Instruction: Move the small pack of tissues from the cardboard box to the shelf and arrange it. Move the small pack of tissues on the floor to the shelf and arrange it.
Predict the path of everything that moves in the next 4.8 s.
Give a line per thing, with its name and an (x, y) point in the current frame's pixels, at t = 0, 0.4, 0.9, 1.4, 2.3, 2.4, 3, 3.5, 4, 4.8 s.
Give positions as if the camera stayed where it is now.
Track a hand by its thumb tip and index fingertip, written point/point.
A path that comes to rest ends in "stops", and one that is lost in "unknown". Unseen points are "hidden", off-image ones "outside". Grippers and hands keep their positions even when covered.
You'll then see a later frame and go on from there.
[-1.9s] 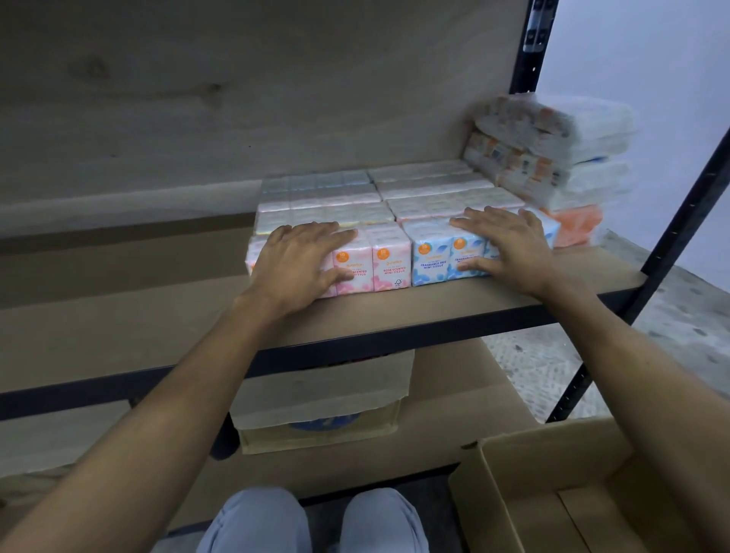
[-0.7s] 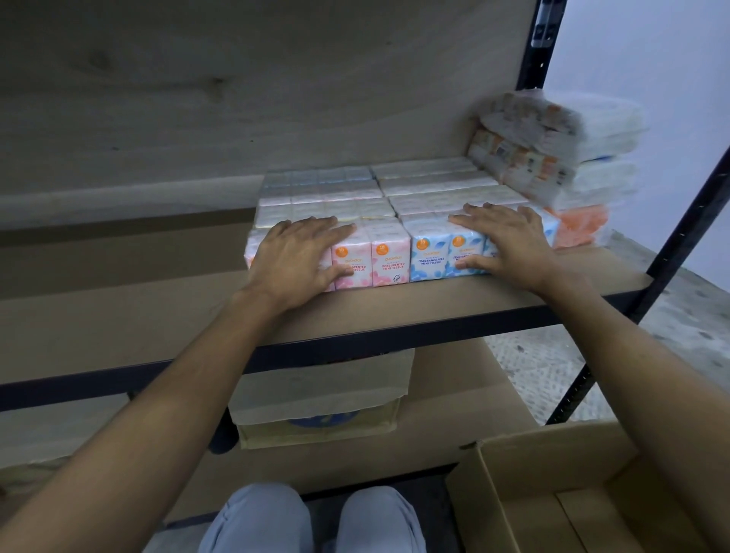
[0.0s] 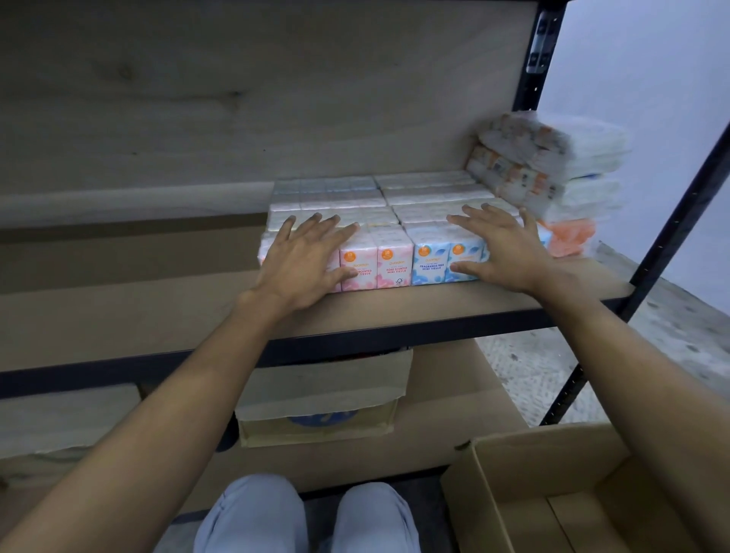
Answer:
small blue tissue pack: hidden hidden outside outside outside outside outside outside (276, 527) (162, 410)
small blue tissue pack: hidden hidden outside outside outside outside outside (316, 547) (307, 523) (225, 397)
left hand: (355, 267)/(353, 219) (313, 292)/(307, 243) (240, 444)/(236, 398) (260, 515)/(253, 481) outside/(290, 538) outside/(292, 539) outside/(294, 540) outside/(289, 536) (284, 546)/(280, 496) (181, 436)/(157, 370)
right hand: (453, 264)/(451, 211) (391, 295)/(393, 249) (263, 442)/(275, 395) (283, 518)/(298, 487) outside/(317, 537) outside/(315, 535) outside/(318, 537) outside/(310, 540) (302, 552)/(307, 503) (211, 435)/(216, 363)

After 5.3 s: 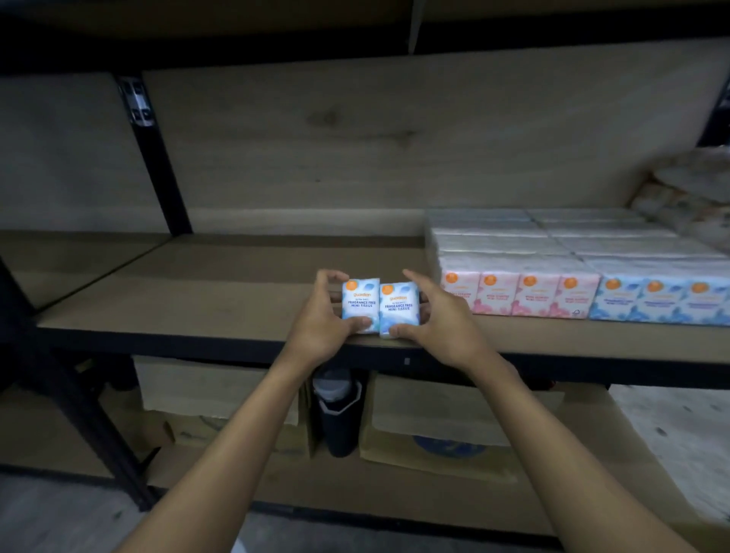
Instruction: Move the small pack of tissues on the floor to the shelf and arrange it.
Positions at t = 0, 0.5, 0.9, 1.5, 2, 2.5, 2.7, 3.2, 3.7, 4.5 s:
small blue tissue pack: (360, 306) (359, 309) (359, 307) (364, 292) (363, 288) stops
small blue tissue pack: (399, 309) (395, 311) (395, 307) (397, 292) (395, 289) stops
left hand: (369, 324)/(349, 281) (369, 324)/(361, 297) (356, 323)/(359, 297) (363, 306)/(365, 284) (363, 301)/(364, 280) (363, 301)/(364, 279) (362, 300)/(364, 278) (362, 302)/(362, 275) (379, 354)/(377, 329) outside/(401, 526)
right hand: (388, 333)/(404, 269) (388, 321)/(392, 289) (387, 323)/(390, 295) (389, 306)/(389, 281) (389, 300)/(389, 276) (388, 299)/(389, 275) (388, 299)/(390, 276) (389, 300)/(391, 274) (405, 355)/(404, 328) outside

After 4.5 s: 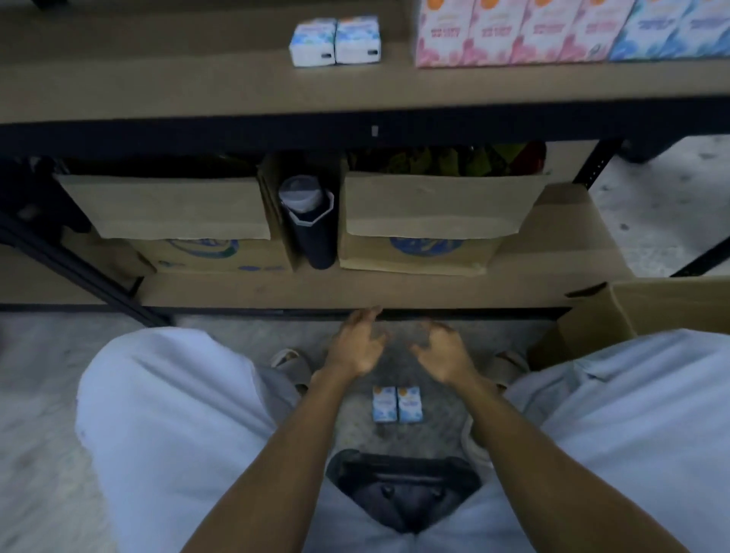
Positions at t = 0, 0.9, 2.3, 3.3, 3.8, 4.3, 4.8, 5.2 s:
small blue tissue pack: (384, 404) (390, 386) (386, 341) (259, 10) outside outside outside outside
small blue tissue pack: (409, 404) (408, 377) (411, 337) outside outside outside outside outside
left hand: (389, 330)/(378, 306) (393, 409)/(386, 383) (382, 358)/(384, 342) (323, 121)/(309, 66) (317, 59)/(296, 25) (309, 100)/(302, 60) (308, 84)/(300, 51) (309, 81)/(300, 49)
right hand: (408, 344)/(414, 327) (405, 408)/(406, 385) (408, 370)/(410, 342) (364, 130)/(379, 57) (349, 62)/(369, 2) (346, 86)/(354, 37) (350, 79)/(358, 30) (348, 73)/(355, 26)

